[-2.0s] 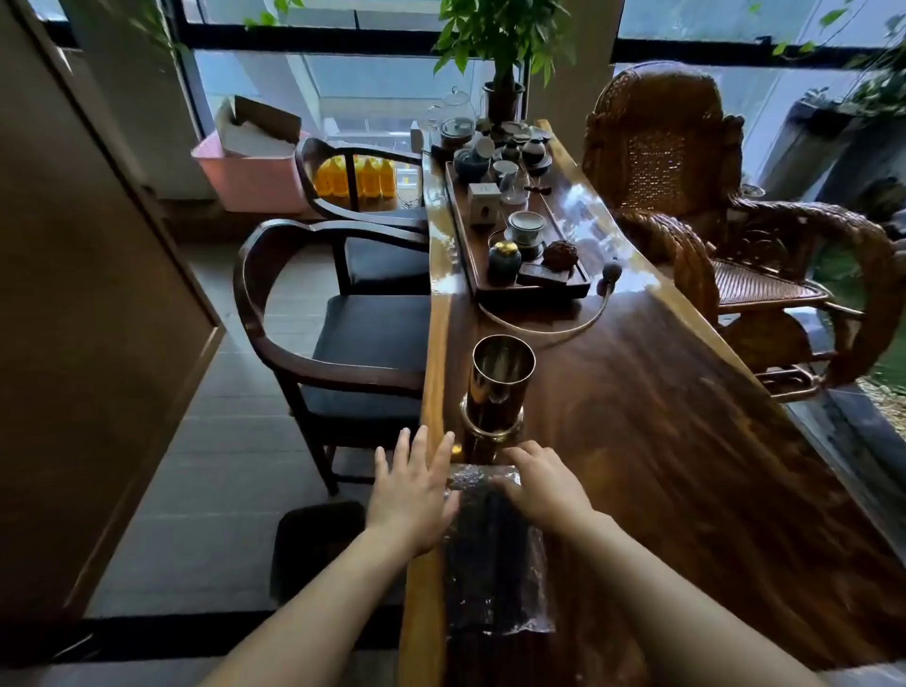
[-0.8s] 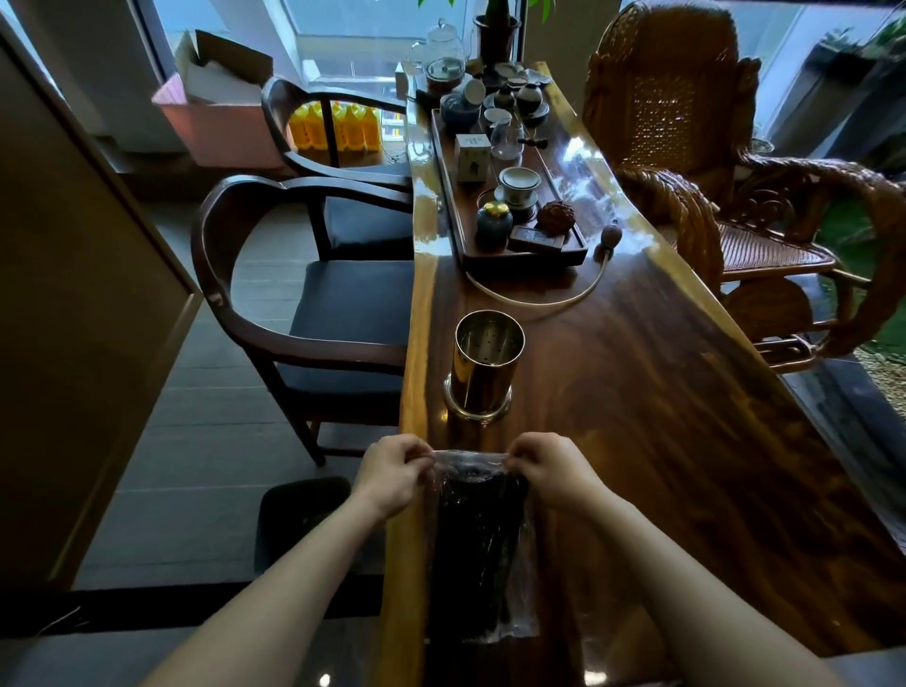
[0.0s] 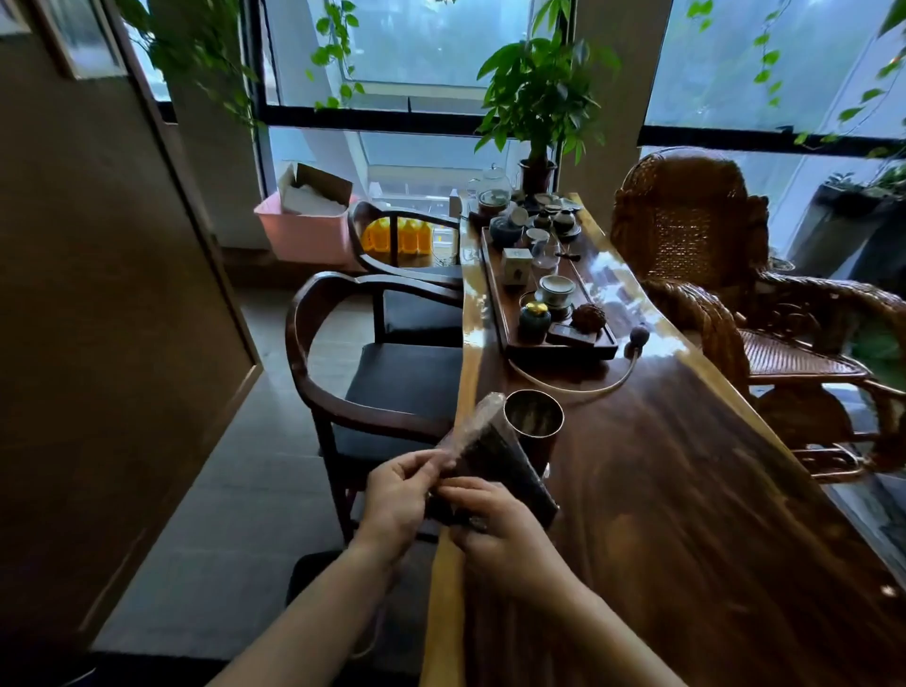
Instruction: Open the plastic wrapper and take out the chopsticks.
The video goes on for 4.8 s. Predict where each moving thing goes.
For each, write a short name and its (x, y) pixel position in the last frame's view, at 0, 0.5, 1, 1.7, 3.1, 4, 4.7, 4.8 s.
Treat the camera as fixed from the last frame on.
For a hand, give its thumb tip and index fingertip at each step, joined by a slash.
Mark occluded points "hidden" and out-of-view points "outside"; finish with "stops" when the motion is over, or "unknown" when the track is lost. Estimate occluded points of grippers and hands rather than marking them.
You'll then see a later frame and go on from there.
clear plastic wrapper: (495, 460) (435, 517) (406, 526) (426, 536) (416, 517) (397, 537) (466, 473) (460, 470)
bundle of black chopsticks: (507, 475) (441, 531) (410, 548) (427, 565) (405, 559) (355, 594) (395, 529) (400, 520)
left hand: (445, 457)/(458, 458) (436, 434)/(443, 422) (438, 416)/(455, 427) (467, 455)/(475, 450) (433, 457)/(429, 452) (411, 503)/(407, 498) (458, 419)/(470, 415) (443, 421)/(457, 425)
right hand: (451, 529)/(431, 488) (468, 424)/(466, 434) (432, 443)/(444, 412) (452, 387)/(469, 410) (489, 417)/(498, 395) (444, 422)/(438, 426) (440, 396)/(456, 403) (464, 391)/(485, 401)

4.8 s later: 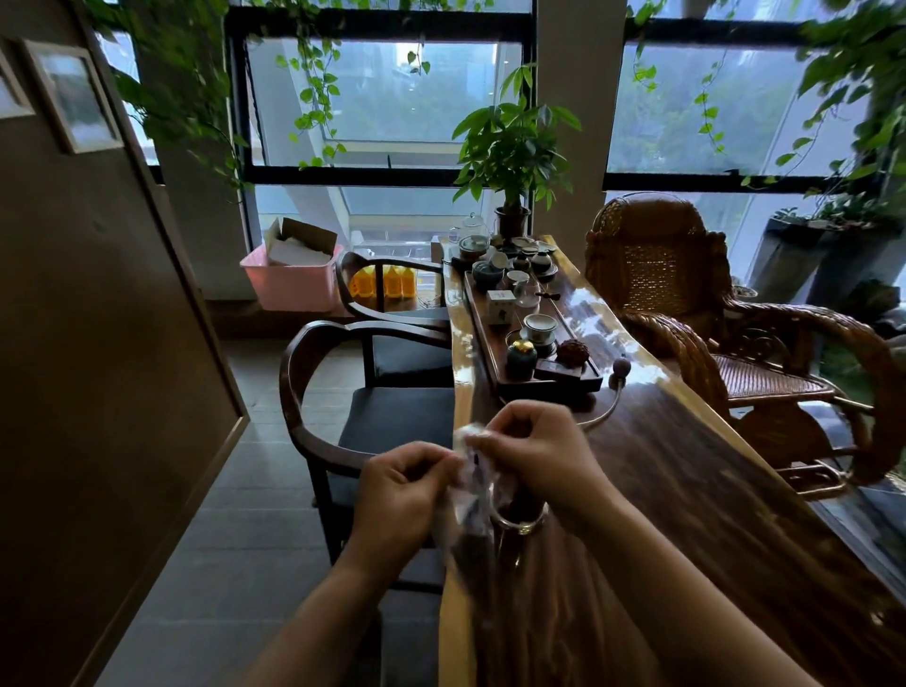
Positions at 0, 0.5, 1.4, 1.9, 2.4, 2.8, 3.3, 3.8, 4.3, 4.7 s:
clear plastic wrapper: (470, 507) (447, 506) (488, 534) (480, 525) (484, 528) (476, 538) (413, 568) (404, 529) (459, 527) (470, 511)
bundle of black chopsticks: (417, 560) (438, 517) (491, 548) (472, 532) (479, 543) (472, 549) (399, 605) (401, 525) (433, 531) (460, 537)
left hand: (449, 461)/(463, 464) (421, 456)/(430, 457) (465, 518)/(477, 464) (459, 527)/(480, 510) (489, 575)/(487, 540) (401, 526)/(408, 525) (412, 504)/(419, 504) (340, 524)/(362, 511) (466, 496)/(434, 468) (455, 449)/(462, 457)
right hand: (468, 432)/(487, 440) (475, 433)/(477, 431) (470, 452)/(467, 432) (500, 460)/(493, 448) (500, 462)/(491, 454) (510, 463)/(504, 463) (442, 472)/(455, 475) (402, 464)/(424, 470) (426, 439)/(444, 449) (445, 413)/(459, 443)

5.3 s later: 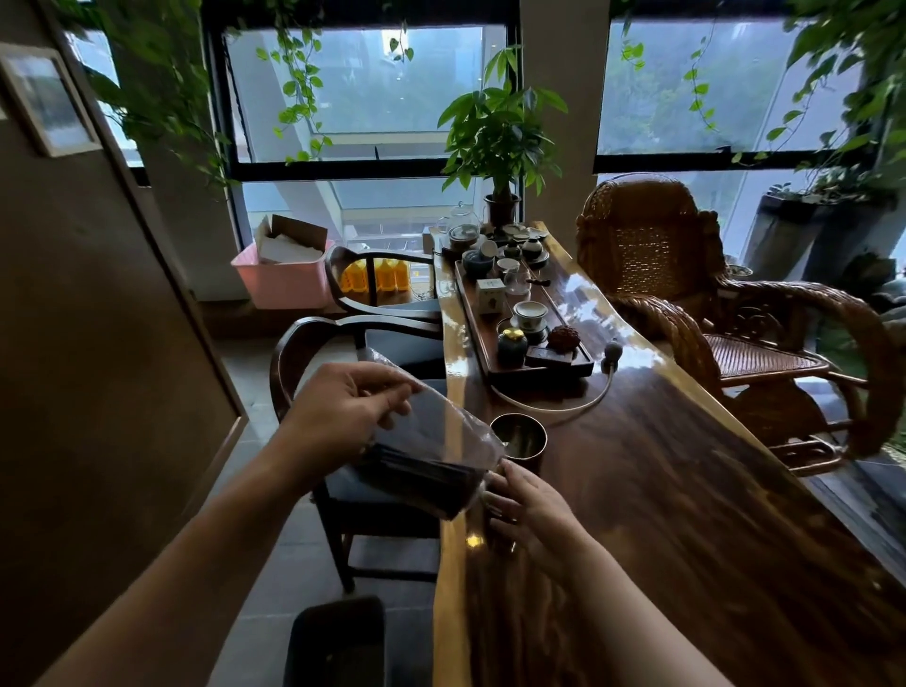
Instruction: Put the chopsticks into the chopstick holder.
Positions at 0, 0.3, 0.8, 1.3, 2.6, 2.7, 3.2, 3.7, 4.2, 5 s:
clear plastic wrapper: (422, 439) (401, 437) (485, 415) (602, 405) (621, 406) (625, 411) (607, 411) (585, 400) (572, 388) (552, 368)
bundle of black chopsticks: (418, 479) (418, 482) (521, 451) (619, 446) (650, 446) (653, 451) (635, 444) (597, 432) (564, 429) (520, 433)
left hand: (402, 389)/(420, 386) (351, 374)/(368, 372) (390, 353)/(399, 358) (490, 350)/(500, 350) (528, 339)/(531, 350) (529, 348)/(533, 358) (513, 376)/(514, 381) (495, 383)/(496, 388) (483, 393)/(482, 397) (475, 402)/(475, 406)
right hand: (504, 465)/(485, 467) (499, 443)/(489, 448) (611, 404)/(599, 406) (726, 407)/(712, 407) (762, 405)/(744, 407) (761, 408)/(745, 408) (716, 388)/(701, 393) (678, 362)/(668, 365) (639, 335)/(634, 342) (591, 301)/(588, 304)

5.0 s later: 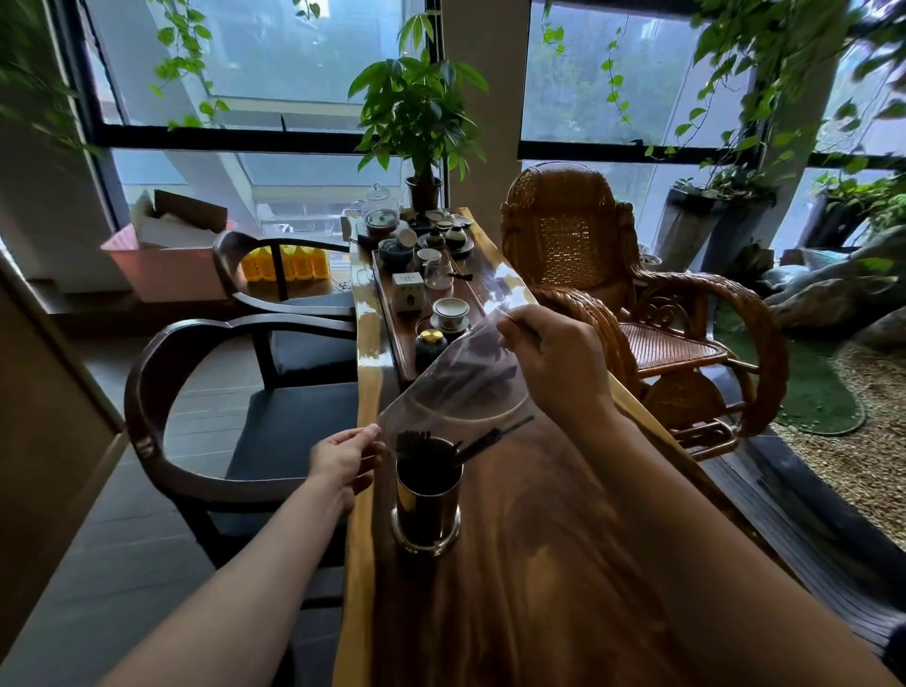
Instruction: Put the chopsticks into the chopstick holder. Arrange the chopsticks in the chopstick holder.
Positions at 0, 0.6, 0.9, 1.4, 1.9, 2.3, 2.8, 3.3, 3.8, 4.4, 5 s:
clear plastic wrapper: (464, 394) (442, 385) (443, 379) (455, 362) (489, 366) (605, 421) (643, 540) (591, 611) (583, 638) (537, 625) (537, 625)
left hand: (379, 431)/(380, 435) (370, 437)/(372, 441) (371, 435)/(373, 438) (383, 415)/(385, 418) (403, 398)/(403, 402) (466, 379)/(470, 386) (546, 460)/(541, 448) (497, 544)/(491, 546) (502, 567)/(489, 563) (435, 531)/(428, 537) (408, 467)/(402, 448)
right hand: (504, 320)/(501, 323) (460, 307)/(456, 304) (458, 303)/(456, 300) (480, 274)/(477, 270) (557, 267)/(551, 269) (741, 373)/(739, 365) (762, 499)/(756, 476) (688, 546)/(674, 538) (659, 567)/(648, 565) (524, 516)/(521, 504) (461, 462)/(471, 449)

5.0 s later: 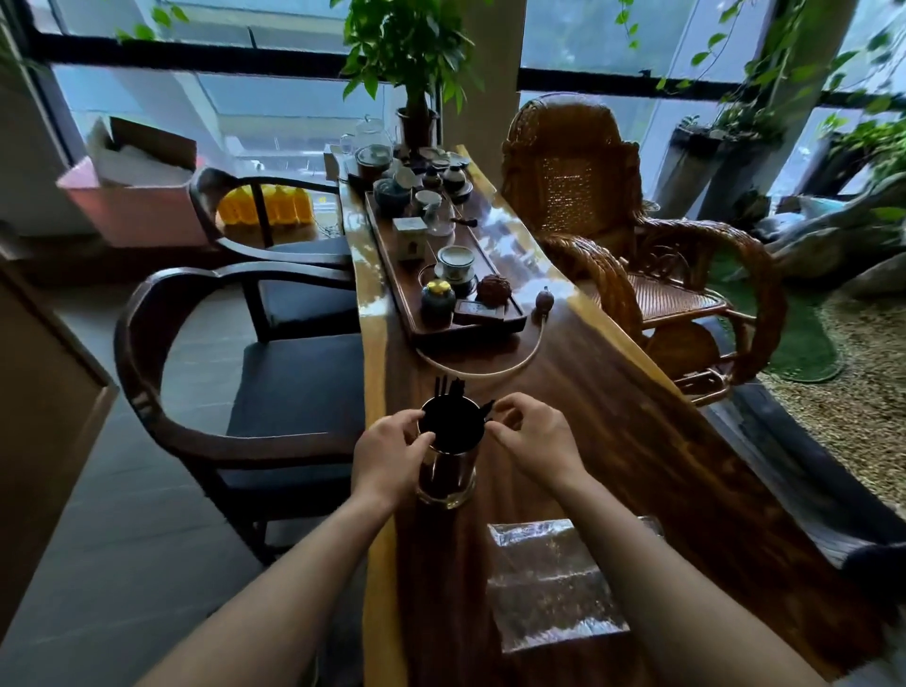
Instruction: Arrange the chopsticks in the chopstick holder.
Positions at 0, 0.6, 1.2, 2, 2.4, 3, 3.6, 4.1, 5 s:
small bunch of black chopsticks: hidden hidden hidden (426, 381) (430, 377) (444, 367) (410, 382) (419, 380) (427, 375)
single black chopstick: hidden hidden hidden hidden hidden hidden (547, 521) (540, 487) (538, 387)
left hand: (432, 427)/(424, 407) (424, 395)/(425, 397) (437, 380)/(438, 379) (435, 376)/(437, 368) (442, 372)/(441, 360) (457, 339)/(461, 332) (400, 352)/(399, 341) (407, 350)/(405, 338) (423, 352)/(421, 337)
right hand: (488, 421)/(496, 408) (457, 381)/(456, 363) (440, 375)/(435, 374) (483, 384)/(485, 390) (482, 367)/(482, 372) (450, 334)/(448, 325) (500, 411)/(501, 399) (523, 494)/(526, 493) (513, 363)/(512, 346)

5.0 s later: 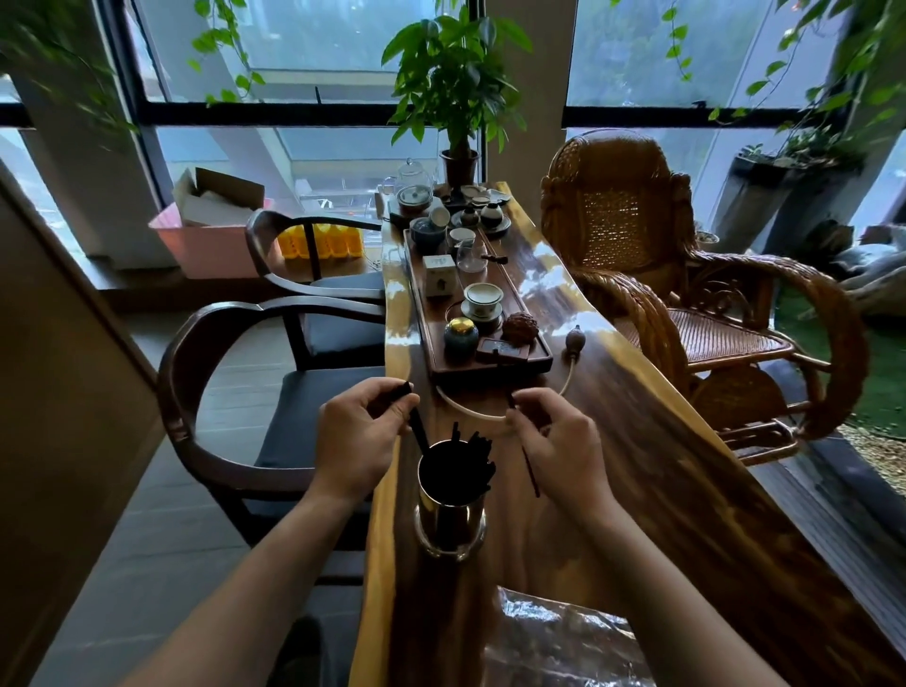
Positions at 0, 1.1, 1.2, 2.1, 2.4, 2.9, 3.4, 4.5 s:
small bunch of black chopsticks: (416, 425) (408, 418) (410, 420) (431, 414) (494, 396) (477, 430) hidden hidden
left hand: (414, 400)/(413, 385) (382, 389)/(385, 377) (382, 393)/(387, 383) (362, 426)/(359, 427) (404, 443)/(407, 443) (447, 493)/(439, 468) (442, 498)/(433, 483) (454, 498)/(461, 474)
right hand: (511, 415)/(511, 397) (426, 433)/(425, 447) (426, 435)/(426, 449) (465, 392)/(456, 392) (519, 364)/(511, 375) (471, 406)/(472, 411) (460, 441)/(457, 422) (484, 458)/(482, 452)

